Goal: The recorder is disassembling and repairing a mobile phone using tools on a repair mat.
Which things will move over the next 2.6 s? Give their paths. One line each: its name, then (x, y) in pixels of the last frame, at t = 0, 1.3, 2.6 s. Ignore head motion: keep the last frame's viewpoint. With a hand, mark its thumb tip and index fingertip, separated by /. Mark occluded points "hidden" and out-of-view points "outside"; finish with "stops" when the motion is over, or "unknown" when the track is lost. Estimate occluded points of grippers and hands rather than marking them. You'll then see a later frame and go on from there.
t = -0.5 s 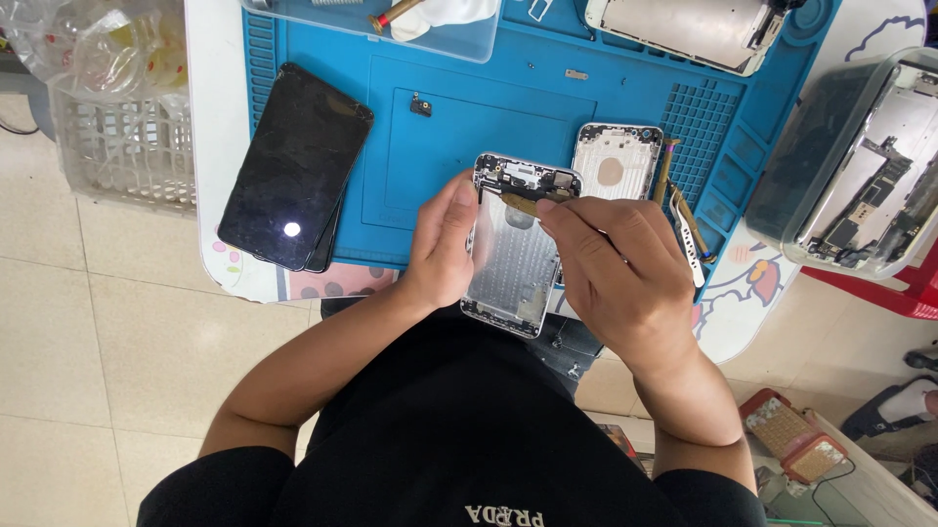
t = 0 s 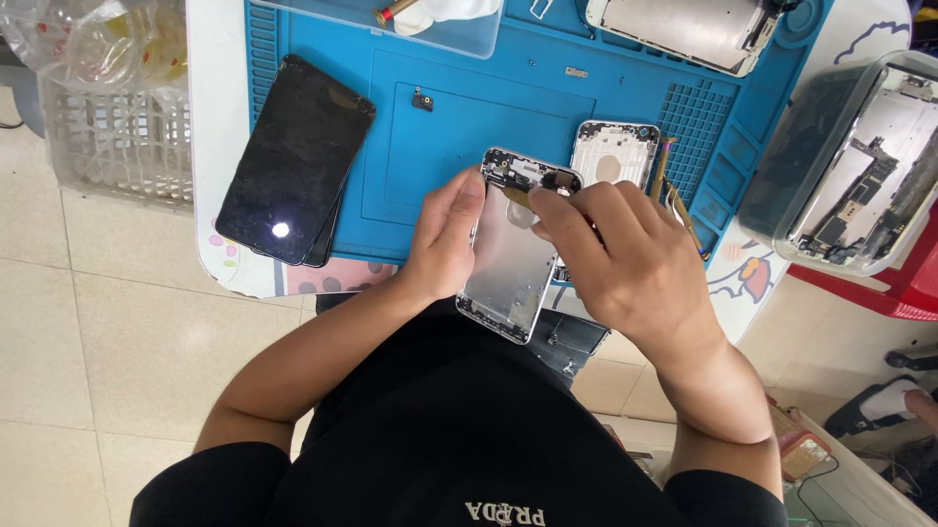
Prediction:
left hand: (472, 182)/(510, 175) (471, 156)/(529, 172) (473, 154)/(533, 166)
right hand: (539, 232)/(541, 190) (553, 211)/(511, 166) (528, 205)/(494, 183)

